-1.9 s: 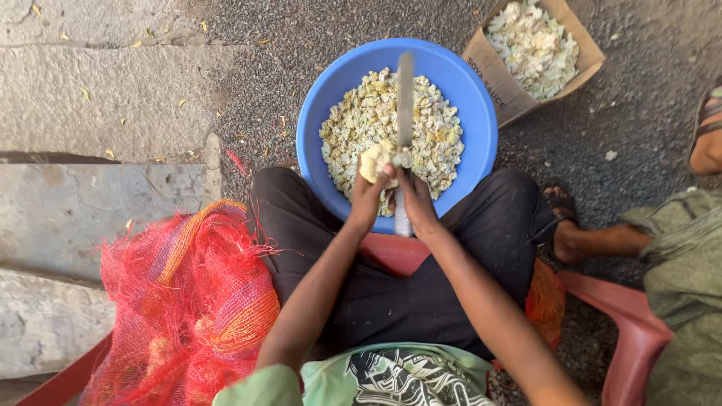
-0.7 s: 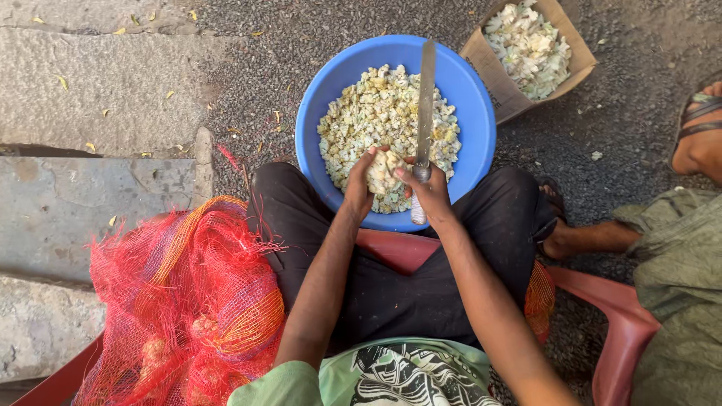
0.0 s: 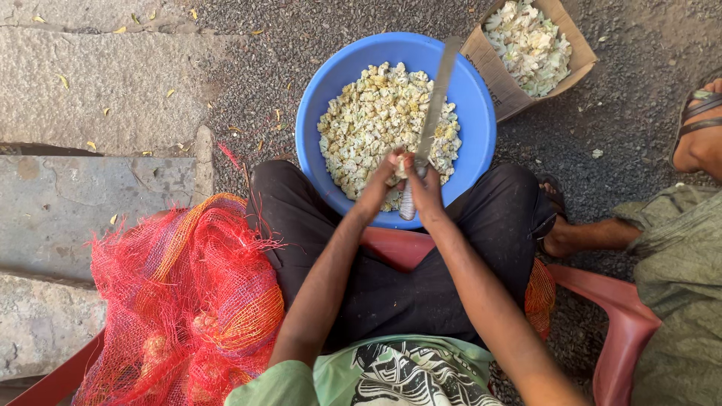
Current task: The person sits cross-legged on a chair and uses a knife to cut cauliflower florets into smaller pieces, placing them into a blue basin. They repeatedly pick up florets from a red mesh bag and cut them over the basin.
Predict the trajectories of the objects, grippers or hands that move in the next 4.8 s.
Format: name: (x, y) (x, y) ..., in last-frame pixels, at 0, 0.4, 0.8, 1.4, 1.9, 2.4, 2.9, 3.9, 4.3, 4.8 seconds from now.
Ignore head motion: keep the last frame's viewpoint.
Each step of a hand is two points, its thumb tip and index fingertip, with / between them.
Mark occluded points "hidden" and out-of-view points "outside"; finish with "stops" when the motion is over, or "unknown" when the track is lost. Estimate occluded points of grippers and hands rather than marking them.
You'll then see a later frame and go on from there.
long knife with white wrapped handle: (431, 124) (388, 145) (363, 154) (404, 136) (490, 112) (396, 168) (381, 163) (372, 155) (395, 146) (448, 125)
large cauliflower chunk: (400, 166) (371, 157) (364, 165) (386, 161) (388, 163) (379, 164) (385, 164) (386, 150) (383, 153) hidden
left hand: (388, 157)/(394, 151) (359, 147)/(374, 142) (338, 149)/(362, 155) (382, 158)/(388, 143) (394, 165)/(389, 157) (351, 146)/(387, 147) (385, 147)/(394, 147) (374, 147)/(386, 140) (367, 143)/(372, 135) (405, 185)/(406, 177)
right hand: (406, 159)/(400, 159) (388, 182)/(388, 193) (374, 194)/(381, 201) (388, 183)/(393, 181) (469, 120)/(465, 126) (394, 195)/(401, 195) (387, 191)/(397, 186) (383, 197)/(393, 199) (397, 186)/(393, 191) (439, 155)/(427, 163)

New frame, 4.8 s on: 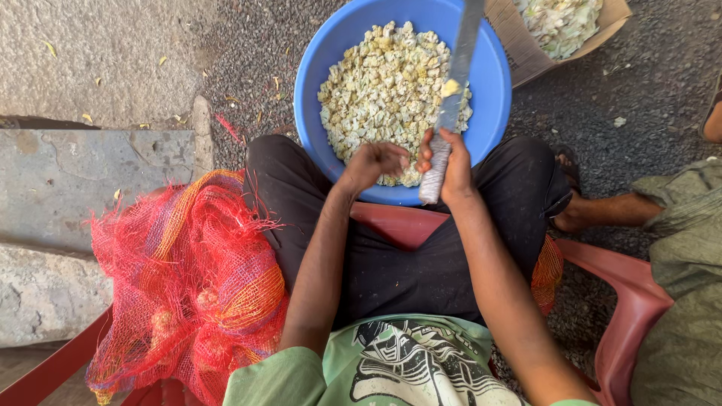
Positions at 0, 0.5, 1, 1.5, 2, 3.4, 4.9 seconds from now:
long knife with white wrapped handle: (453, 96) (484, 99) (460, 89) (441, 95) (395, 111) (417, 104) (392, 131)
small cauliflower floret: hidden hidden hidden (405, 101) (359, 121) (396, 139) (383, 133)
left hand: (406, 163)/(407, 154) (390, 150)/(384, 146) (407, 125)/(415, 111) (401, 96)/(410, 92) (350, 117)/(361, 108) (390, 130)/(404, 123) (390, 133)/(385, 105)
right hand: (443, 130)/(429, 139) (462, 130)/(454, 139) (443, 130)/(442, 132) (429, 132)/(429, 134) (396, 157)/(392, 162) (392, 148)/(395, 148) (391, 172)/(388, 181)

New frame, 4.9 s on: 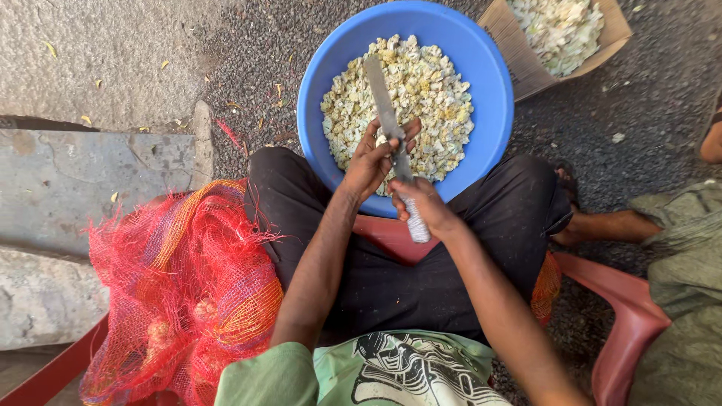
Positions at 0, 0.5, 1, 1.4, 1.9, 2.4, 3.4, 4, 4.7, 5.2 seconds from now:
long knife with white wrapped handle: (395, 142) (441, 112) (424, 117) (425, 117) (468, 103) (476, 91) (391, 111) (364, 138) (422, 107) (455, 103)
pale green cauliflower piece: hidden hidden (341, 109) (398, 130) (431, 141) hidden hidden hidden hidden hidden
cauliflower chunk: (412, 183) (412, 183) (412, 183) (412, 183) (412, 183) (409, 182) (378, 155) (360, 147) (385, 160) (378, 158)
left hand: (393, 144)/(388, 115) (343, 123)/(327, 111) (340, 117)/(335, 107) (384, 131)/(391, 123) (371, 128)/(358, 118) (411, 186)/(399, 176) (379, 151)/(380, 128) (377, 141)/(383, 136) (382, 135)/(397, 139) (371, 129)/(383, 123)
right hand: (395, 183)/(391, 192) (425, 151)/(418, 155) (407, 154)/(404, 159) (401, 155)/(403, 150) (450, 140)/(449, 130) (455, 122)/(450, 121) (389, 169)/(391, 161) (377, 186)/(388, 189) (396, 154)/(399, 157) (425, 142)/(416, 145)

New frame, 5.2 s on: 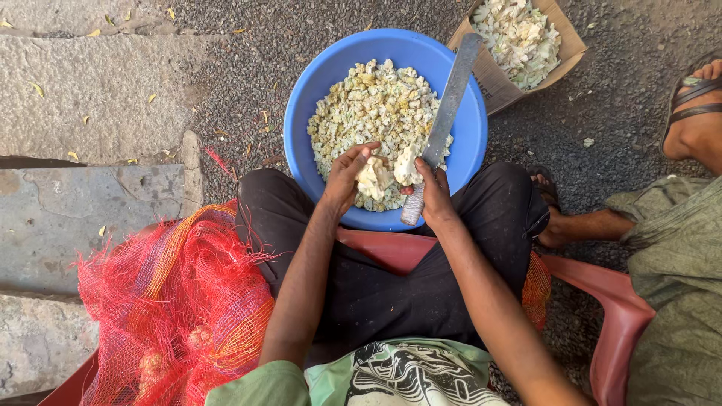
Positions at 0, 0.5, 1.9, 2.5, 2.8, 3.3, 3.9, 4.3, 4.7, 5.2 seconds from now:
long knife with white wrapped handle: (442, 124) (400, 131) (397, 138) (382, 143) (407, 128) (362, 153) (378, 146) (379, 146) (368, 158) (386, 143)
cauliflower chunk: (373, 177) (369, 156) (368, 163) (365, 158) (380, 162) (357, 160) (367, 167) (364, 163) (360, 163) (368, 170)
left hand: (366, 150)/(376, 145) (371, 153)/(375, 140) (362, 147)/(366, 142) (367, 147)/(371, 142) (377, 155)/(381, 151) (342, 139)/(354, 141) (369, 152)/(371, 130) (357, 153)/(369, 142) (358, 146)/(374, 141) (369, 153)/(375, 134)
right hand: (417, 160)/(409, 164) (391, 168)/(392, 174) (390, 175)/(388, 177) (381, 178)/(377, 187) (384, 169)/(387, 165) (372, 190)/(379, 194) (378, 177)/(372, 188) (379, 180)/(380, 190) (371, 191)/(377, 202) (376, 181)/(376, 185)

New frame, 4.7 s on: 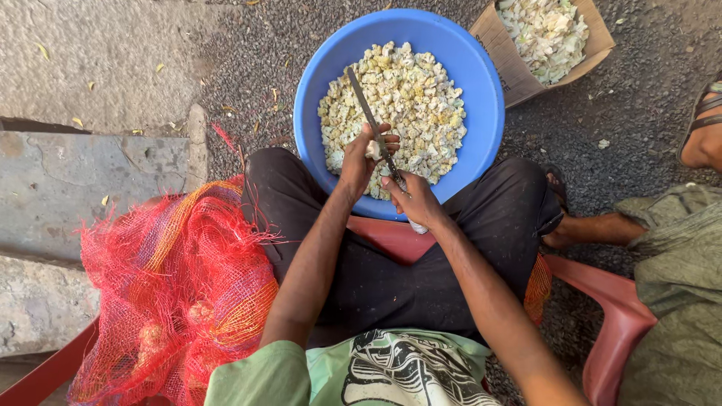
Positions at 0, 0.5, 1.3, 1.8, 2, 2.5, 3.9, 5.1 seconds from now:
long knife with white wrapped handle: (381, 144) (402, 130) (375, 145) (421, 126) (419, 124) (420, 118) (412, 122) (368, 144)
white cauliflower floret: hidden hidden hidden hidden hidden (372, 121) (382, 149) (362, 154)
left hand: (372, 131)/(388, 128) (382, 139)/(390, 121) (382, 135)/(391, 130) (353, 121)/(342, 115) (354, 169)/(343, 154) (378, 133)/(370, 108) (387, 149)/(390, 139) (378, 136)/(374, 135)
right hand: (382, 179)/(386, 191) (388, 169)/(388, 173) (377, 183)/(385, 191) (406, 155)/(402, 166) (406, 154)/(401, 163) (402, 153)/(399, 157) (389, 160)/(393, 160) (375, 177)/(372, 192)

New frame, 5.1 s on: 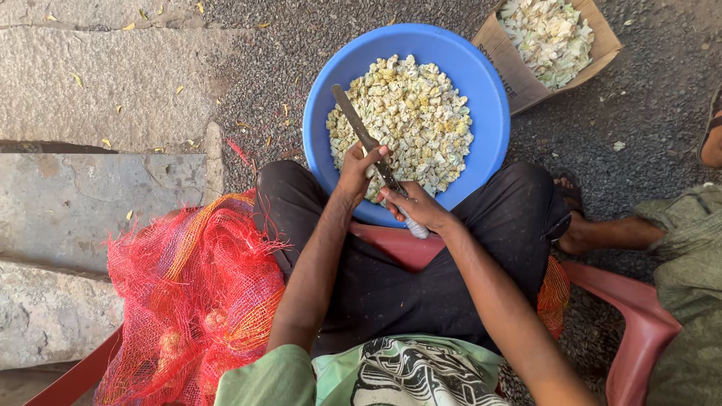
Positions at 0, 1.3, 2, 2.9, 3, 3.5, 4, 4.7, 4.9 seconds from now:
long knife with white wrapped handle: (376, 158) (444, 122) (386, 159) (430, 125) (426, 125) (398, 150) (399, 142) (393, 146) (401, 149)
white cauliflower floret: (370, 167) (384, 165) (367, 151) (390, 157) (386, 153) (385, 154) (385, 156) (382, 153) (385, 148)
left hand: (385, 149)/(382, 148) (373, 139)/(389, 139) (375, 143)/(372, 143) (401, 160)/(403, 149) (394, 156)/(397, 144) (399, 157)/(394, 145) (401, 157)/(398, 150) (393, 154)/(390, 140) (398, 151)/(389, 140)
right hand: (383, 190)/(381, 204) (424, 158)/(414, 157) (384, 184)/(391, 186) (409, 163)/(414, 159) (414, 163)/(414, 167) (402, 177)/(408, 182) (401, 177)/(406, 181) (397, 183)/(401, 188) (401, 177)/(403, 181)

